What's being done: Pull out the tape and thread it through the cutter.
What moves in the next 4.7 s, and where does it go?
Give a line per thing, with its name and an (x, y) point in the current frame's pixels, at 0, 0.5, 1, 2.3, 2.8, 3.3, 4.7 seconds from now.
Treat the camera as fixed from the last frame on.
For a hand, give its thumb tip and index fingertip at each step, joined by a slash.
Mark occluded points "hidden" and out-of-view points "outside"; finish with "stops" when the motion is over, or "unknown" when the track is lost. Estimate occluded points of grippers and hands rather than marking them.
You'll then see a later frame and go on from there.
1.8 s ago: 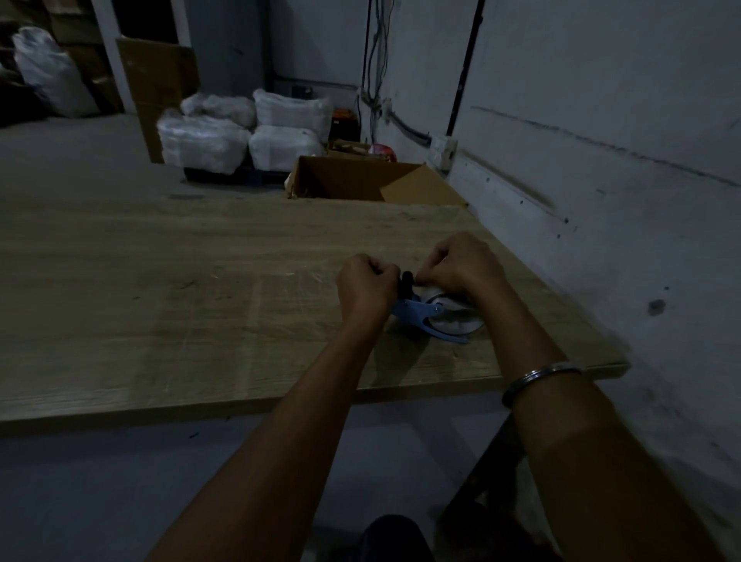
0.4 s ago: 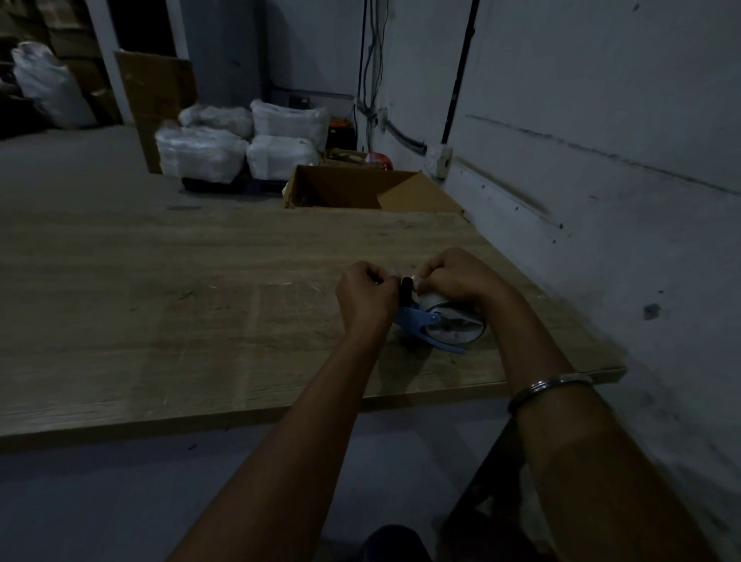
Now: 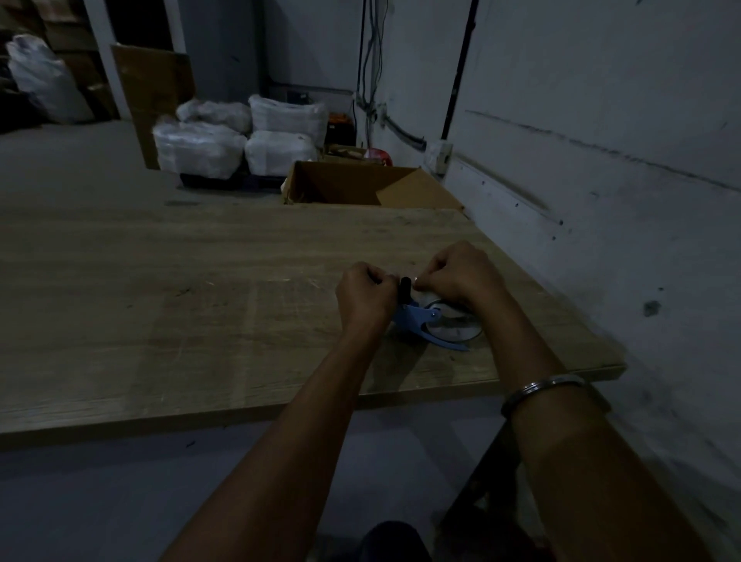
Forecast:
blue tape dispenser with clear tape roll: (438, 323) (436, 323) (435, 322) (441, 316) (420, 311) (417, 311) (414, 306)
left hand: (390, 272)/(388, 279) (387, 271)/(387, 281) (382, 283)/(375, 290) (381, 286)/(381, 293) (359, 284)/(366, 291) (373, 281)/(367, 294) (349, 273)/(355, 283)
right hand: (411, 280)/(422, 284) (403, 284)/(429, 284) (405, 292)/(425, 290) (429, 285)/(425, 286) (413, 272)/(426, 288) (407, 274)/(424, 288) (431, 264)/(433, 275)

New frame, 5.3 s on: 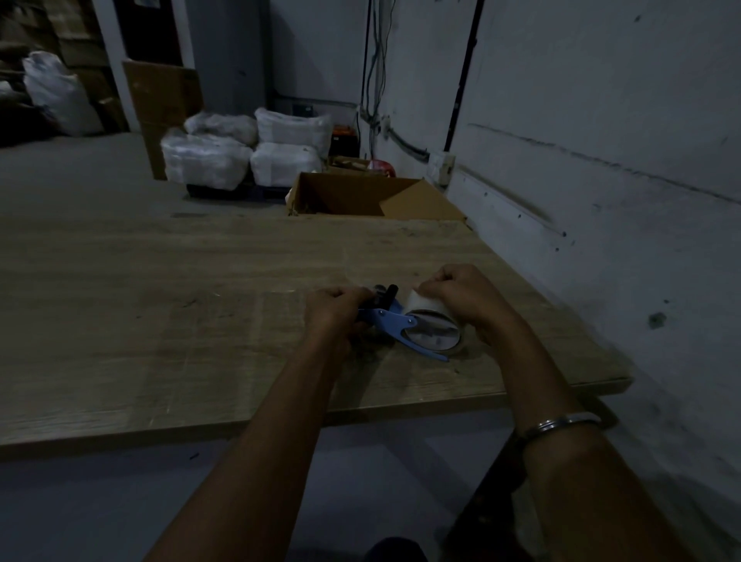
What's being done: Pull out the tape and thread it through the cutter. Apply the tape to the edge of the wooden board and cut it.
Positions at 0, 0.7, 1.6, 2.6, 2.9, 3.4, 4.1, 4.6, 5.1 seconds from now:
blue tape dispenser with clear tape roll: (419, 323) (420, 320) (411, 322) (397, 308) (393, 298) (366, 302) (368, 312) (367, 316) (372, 319)
left hand: (372, 291)/(367, 300) (368, 287)/(361, 295) (358, 286)/(362, 289) (327, 261)/(333, 284) (315, 279)/(322, 286) (312, 279)/(327, 283) (337, 291)/(341, 280) (337, 291)/(334, 283) (336, 297)/(339, 287)
right hand: (416, 283)/(435, 292) (426, 283)/(432, 294) (423, 317)/(419, 332) (415, 301)/(390, 316) (404, 288)/(397, 290) (362, 266)/(376, 278) (334, 266)/(360, 277) (331, 267)/(361, 277) (330, 270)/(365, 281)

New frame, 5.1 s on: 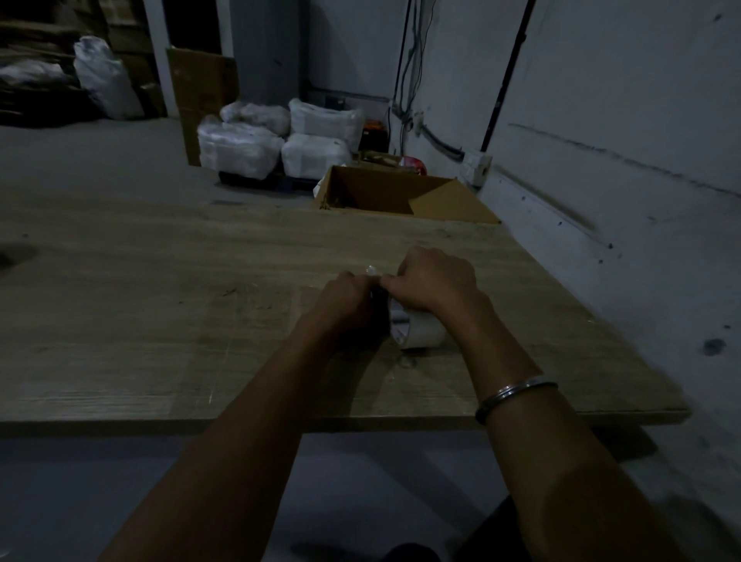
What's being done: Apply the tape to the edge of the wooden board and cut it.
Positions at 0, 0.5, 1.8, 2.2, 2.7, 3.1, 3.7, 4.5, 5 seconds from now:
blue tape dispenser with clear tape roll: (411, 322) (411, 322) (419, 331) (426, 341) (426, 345) (429, 349) (439, 367) (456, 406) (467, 440)
left hand: (375, 296)/(377, 286) (368, 295)/(380, 286) (364, 327)/(346, 303) (363, 330)/(344, 307) (364, 338)/(346, 325) (361, 335)/(343, 330) (366, 343)/(349, 332) (364, 354)/(351, 346) (368, 359)/(353, 348)
right hand: (374, 270)/(409, 284) (378, 273)/(402, 270) (385, 300)/(403, 292) (390, 312)/(410, 305) (384, 314)/(402, 315) (392, 321)/(408, 316) (398, 335)/(418, 329) (413, 366)/(432, 364) (417, 389)/(446, 387)

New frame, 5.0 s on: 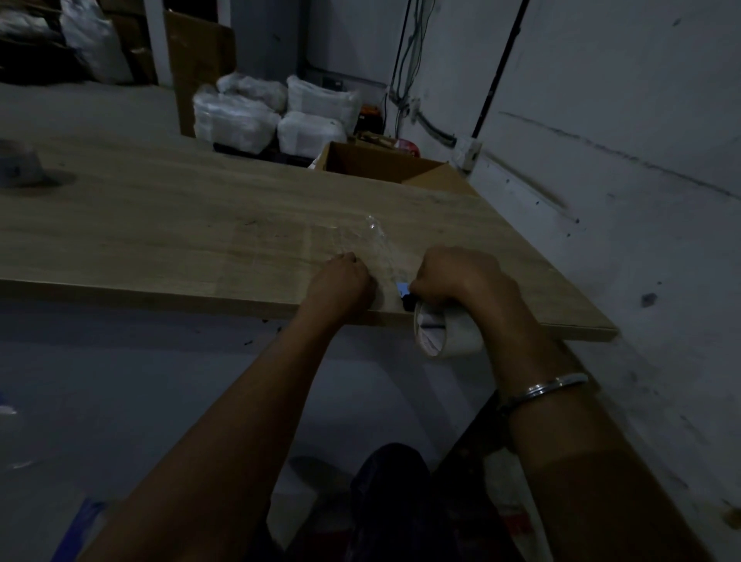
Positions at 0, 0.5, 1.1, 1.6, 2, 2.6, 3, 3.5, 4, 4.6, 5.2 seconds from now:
blue tape dispenser with clear tape roll: (443, 326) (444, 347) (438, 363) (437, 372) (437, 384) (435, 390) (433, 392) (457, 378) (459, 333) (463, 321) (454, 305)
left hand: (369, 276)/(355, 270) (368, 276)/(356, 271) (382, 279)/(367, 278) (382, 278)/(366, 279) (382, 276)/(367, 276) (380, 279)/(365, 278) (380, 278)/(366, 276) (380, 277)/(366, 279) (382, 276)/(367, 279) (382, 275)/(369, 277) (370, 258)/(366, 277)
right hand: (408, 288)/(430, 288) (416, 293)/(426, 289) (411, 316)/(428, 306) (415, 326)/(431, 313) (415, 339)/(432, 321) (412, 348)/(429, 326) (409, 352)/(426, 341) (410, 330)/(430, 328) (410, 305)/(432, 308) (411, 300)/(430, 307) (412, 261)/(408, 272)

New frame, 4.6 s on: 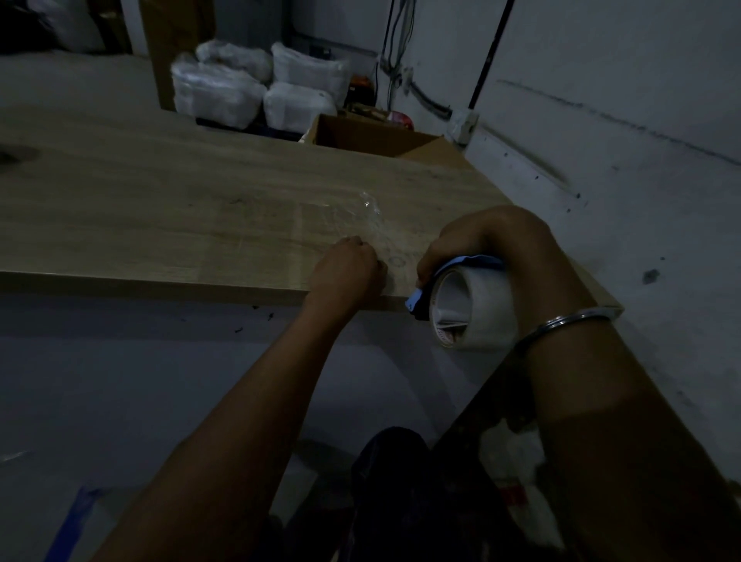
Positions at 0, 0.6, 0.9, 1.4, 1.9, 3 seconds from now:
blue tape dispenser with clear tape roll: (467, 304) (458, 287) (418, 252) (382, 210) (368, 199) (360, 214)
left hand: (380, 256)/(366, 258) (366, 237)/(362, 258) (346, 209)/(359, 219) (357, 178)/(360, 200) (342, 170)/(347, 182) (331, 183)/(339, 199)
right hand: (412, 282)/(432, 289) (413, 240)/(408, 252) (410, 201)/(403, 217) (396, 173)/(382, 189) (383, 176)/(379, 181) (377, 191)/(374, 210)

